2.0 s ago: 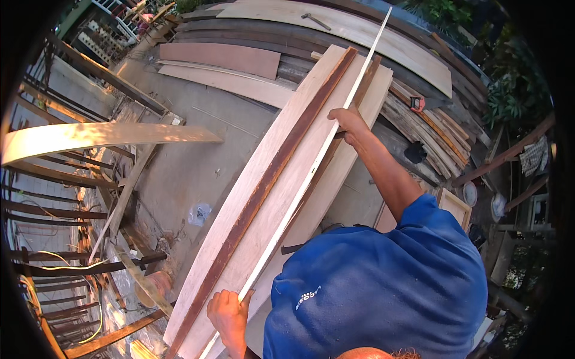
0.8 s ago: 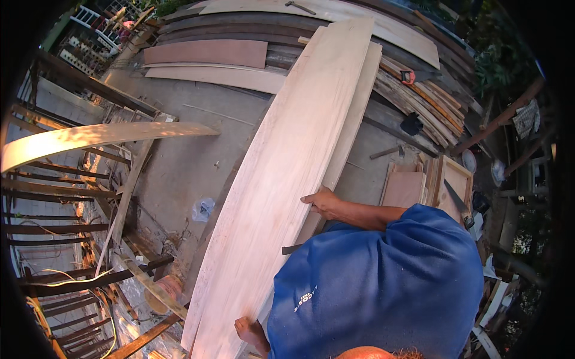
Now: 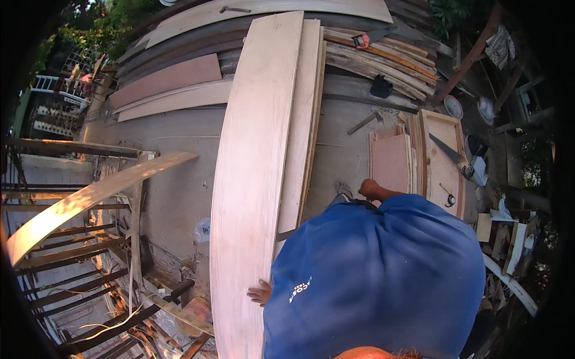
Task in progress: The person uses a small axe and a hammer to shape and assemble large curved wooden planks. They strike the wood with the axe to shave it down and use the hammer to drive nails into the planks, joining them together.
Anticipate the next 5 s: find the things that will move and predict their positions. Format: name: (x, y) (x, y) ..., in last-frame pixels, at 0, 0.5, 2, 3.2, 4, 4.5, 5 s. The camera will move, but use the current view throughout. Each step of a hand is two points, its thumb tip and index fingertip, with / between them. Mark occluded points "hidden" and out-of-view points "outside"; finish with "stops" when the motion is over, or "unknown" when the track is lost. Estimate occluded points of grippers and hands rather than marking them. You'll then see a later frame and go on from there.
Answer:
black plastic bag: (381, 87) (381, 87) (381, 87) (380, 81) (359, 29) (285, 24) (266, 74)
left hand: (259, 280)/(247, 288) (254, 212)/(237, 216) (292, 53)/(273, 45) (290, 55)/(273, 44) (300, 55)/(279, 46) (302, 47)/(288, 44) (286, 96)/(254, 86)
right hand: (358, 190)/(363, 196) (376, 173)/(378, 174) (386, 120)/(386, 124) (375, 80)/(379, 84) (364, 30)/(361, 30) (312, 20)/(301, 17) (298, 72)/(281, 67)

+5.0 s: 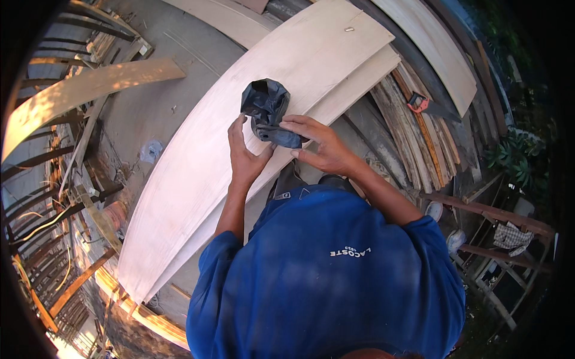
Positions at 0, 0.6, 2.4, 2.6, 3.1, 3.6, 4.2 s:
black plastic bag: (267, 109) (287, 109) (291, 103) (280, 107) (309, 96) stops
small axe with wooden handle: (352, 160) (352, 160) (369, 167) (398, 161) (426, 123) (408, 67) (381, 39)
left hand: (271, 145)/(244, 113) (244, 115)/(238, 105) (238, 113)/(237, 102) (241, 116)/(242, 111) (235, 117)/(237, 110) (341, 82)/(333, 55) (328, 85)/(320, 56)
right hand: (296, 149)/(283, 129) (342, 173)/(341, 174) (365, 177)/(371, 172) (391, 184)/(396, 179) (416, 122)/(417, 122) (401, 61)/(398, 56) (376, 45)/(366, 39)

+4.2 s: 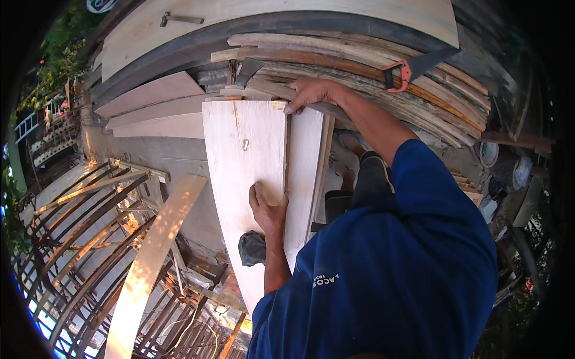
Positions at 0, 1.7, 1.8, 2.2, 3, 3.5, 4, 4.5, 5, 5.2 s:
small axe with wooden handle: (286, 92) (294, 86) (301, 85) (359, 59) (327, 80) (330, 92) (361, 138) (342, 133) (314, 125) (315, 116)
metal nail: hidden hidden hidden hidden hidden hidden (264, 125) (274, 115) (277, 114) (283, 103)
left hand: (284, 194)/(256, 182) (291, 110)/(271, 91) (291, 112)/(267, 94) (291, 137)/(270, 123) (292, 136)/(272, 123) (288, 134)/(271, 121) (267, 122)/(262, 116) (275, 109)/(273, 105) (281, 111)/(275, 106) (294, 130)/(264, 115)
right hand: (286, 111)/(277, 102) (303, 109)/(299, 89) (309, 107)/(304, 87) (346, 68)/(347, 55) (326, 90)/(322, 77) (330, 102)/(329, 86) (359, 146)/(362, 121) (339, 147)/(341, 114) (325, 139)/(308, 114) (326, 137)/(308, 105)

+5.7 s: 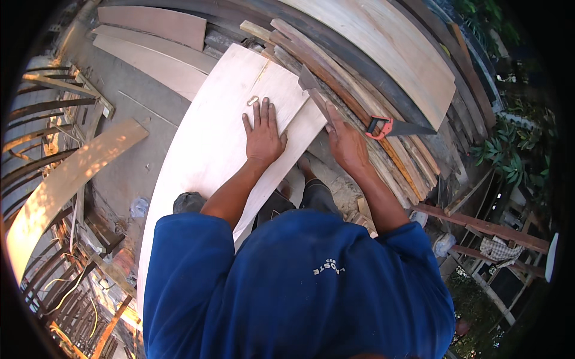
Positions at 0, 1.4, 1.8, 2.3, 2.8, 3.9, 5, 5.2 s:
black plastic bag: (188, 204) (188, 204) (188, 204) (188, 204) (188, 204) (193, 205) (192, 215) (193, 202)
small axe with wooden handle: (325, 109) (376, 97) (387, 101) (335, 99) (323, 110) (332, 103) (293, 112) (303, 103)
left hand: (283, 131)/(269, 103) (286, 130)/(268, 106) (286, 128)/(267, 104) (289, 128)/(271, 103) (288, 126)/(270, 102) (196, 217)/(195, 223) (194, 208)/(194, 209) (194, 194)/(197, 196)
right hand: (332, 129)/(332, 100) (340, 117)/(357, 90) (340, 114)/(360, 87) (334, 127)/(347, 103) (330, 127)/(330, 104) (336, 123)/(338, 112) (313, 124)/(313, 109) (316, 118)/(315, 104)

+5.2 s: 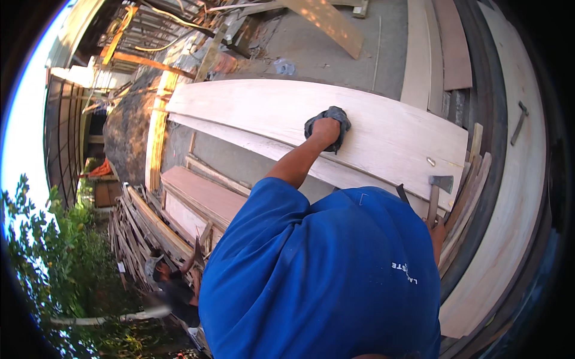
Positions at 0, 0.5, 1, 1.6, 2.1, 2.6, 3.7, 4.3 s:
black plastic bag: (329, 127) (329, 133) (319, 134) (322, 133) (344, 123) stops
small axe with wooden handle: (434, 205) (437, 205) (432, 203) (430, 204) (426, 217) (445, 222) (477, 157) (425, 205)
metal nail: hidden hidden hidden hidden (426, 116) (463, 125) (461, 125) (472, 133)
left hand: (335, 126)/(333, 129) (347, 135)/(345, 136) (325, 134)/(321, 127) (310, 124)/(310, 121) (404, 110)/(405, 105) (455, 127)/(453, 125) (455, 131)/(454, 126) (436, 120)/(426, 114)
right hand: (425, 219)/(435, 215) (432, 218)/(438, 216) (427, 217)/(433, 220) (422, 217)/(427, 218) (417, 227)/(414, 225) (430, 236)/(432, 232) (466, 173)/(476, 171) (421, 232)/(426, 222)

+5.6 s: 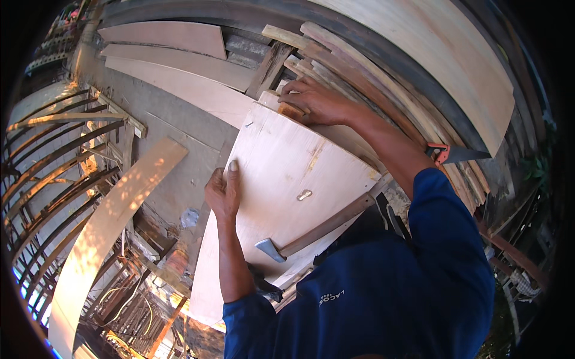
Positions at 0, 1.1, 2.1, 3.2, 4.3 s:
wide pale wooden plank: (252, 229) (240, 258) (270, 239) (273, 235) (257, 238)
long reddish-brown wooden beam: (291, 111) (242, 222) (253, 193) (247, 158) (235, 196)
left hand: (233, 163)/(229, 185) (261, 183)/(243, 181) (266, 185)/(240, 179) (263, 178)/(244, 171) (260, 150)/(251, 154)
right hand: (300, 117)/(283, 102) (301, 97)/(284, 77) (298, 111)/(288, 91) (297, 122)/(271, 102) (303, 93)/(291, 83)

